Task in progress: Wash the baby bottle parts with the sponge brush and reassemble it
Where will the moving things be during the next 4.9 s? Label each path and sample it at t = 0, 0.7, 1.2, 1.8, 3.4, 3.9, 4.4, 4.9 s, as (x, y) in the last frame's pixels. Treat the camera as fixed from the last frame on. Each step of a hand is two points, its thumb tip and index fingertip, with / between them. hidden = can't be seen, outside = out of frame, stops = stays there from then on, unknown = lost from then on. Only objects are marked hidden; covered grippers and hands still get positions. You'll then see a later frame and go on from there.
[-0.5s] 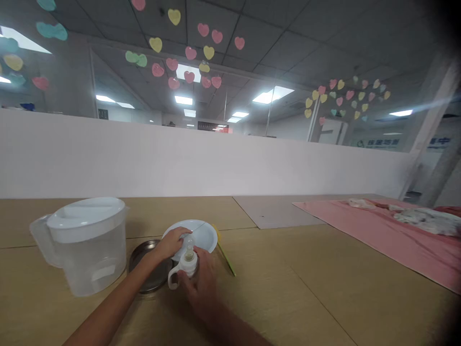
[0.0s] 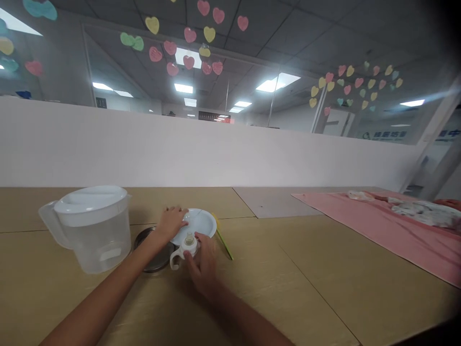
clear plastic bottle cap: (184, 219) (188, 238) (189, 238) (189, 240) hidden hidden (193, 237) (191, 238)
left hand: (187, 221)/(188, 213) (182, 243)/(188, 229) (184, 261)/(181, 237) (184, 260)/(183, 238) unknown

